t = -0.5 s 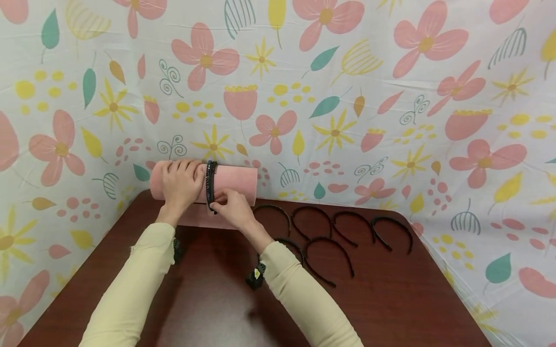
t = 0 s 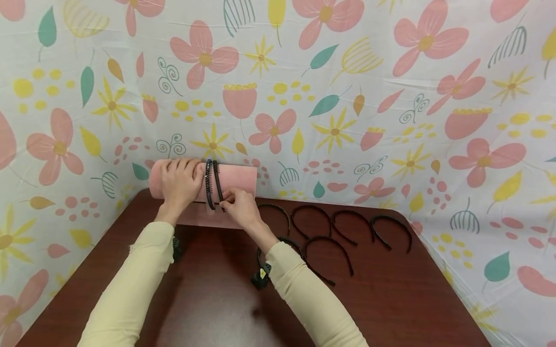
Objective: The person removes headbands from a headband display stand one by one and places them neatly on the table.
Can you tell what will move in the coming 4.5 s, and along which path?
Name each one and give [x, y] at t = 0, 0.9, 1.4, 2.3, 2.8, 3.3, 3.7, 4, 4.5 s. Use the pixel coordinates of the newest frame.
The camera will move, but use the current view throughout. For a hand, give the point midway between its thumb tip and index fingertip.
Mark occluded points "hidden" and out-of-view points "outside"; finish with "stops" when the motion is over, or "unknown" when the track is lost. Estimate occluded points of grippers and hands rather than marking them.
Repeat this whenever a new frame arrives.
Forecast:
black headband: [218, 185] [238, 184] [256, 182] [286, 193] [303, 204] [330, 211] [347, 223] [351, 230] [362, 246]
right hand: [230, 201] [251, 203] [265, 203] [291, 216] [308, 228] [333, 237] [350, 247] [356, 255] [367, 268]

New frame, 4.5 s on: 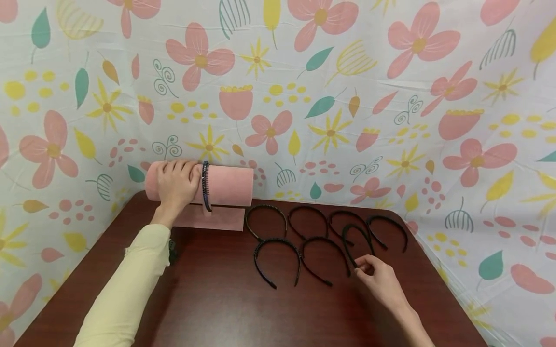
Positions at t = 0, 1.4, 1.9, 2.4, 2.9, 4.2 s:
black headband: [358, 246] [372, 265] stops
right hand: [364, 267] [371, 282] [354, 267] [332, 258] [317, 244] [265, 223]

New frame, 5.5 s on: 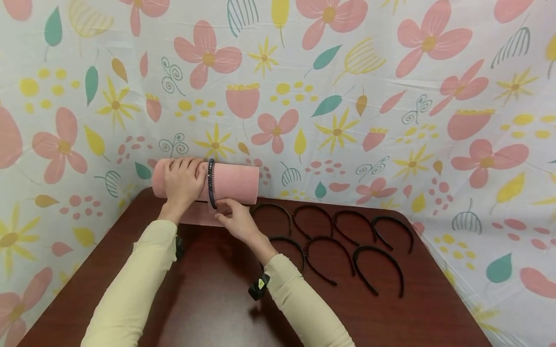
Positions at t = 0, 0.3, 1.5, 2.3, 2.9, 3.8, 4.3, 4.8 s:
dark blue beaded headband: [211, 183] [209, 183] [223, 183] [245, 186] [271, 190] [320, 212] [346, 222] [365, 229]
right hand: [225, 209] [222, 208] [234, 206] [256, 207] [276, 210] [322, 230] [344, 239] [364, 244]

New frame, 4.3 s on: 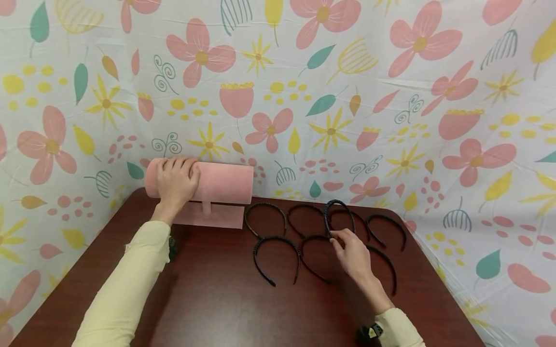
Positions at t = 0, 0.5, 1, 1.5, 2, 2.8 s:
dark blue beaded headband: [340, 221] [358, 228] [379, 236] [395, 245] [413, 261] [416, 271]
right hand: [338, 238] [358, 243] [377, 251] [392, 259] [408, 270] [410, 278]

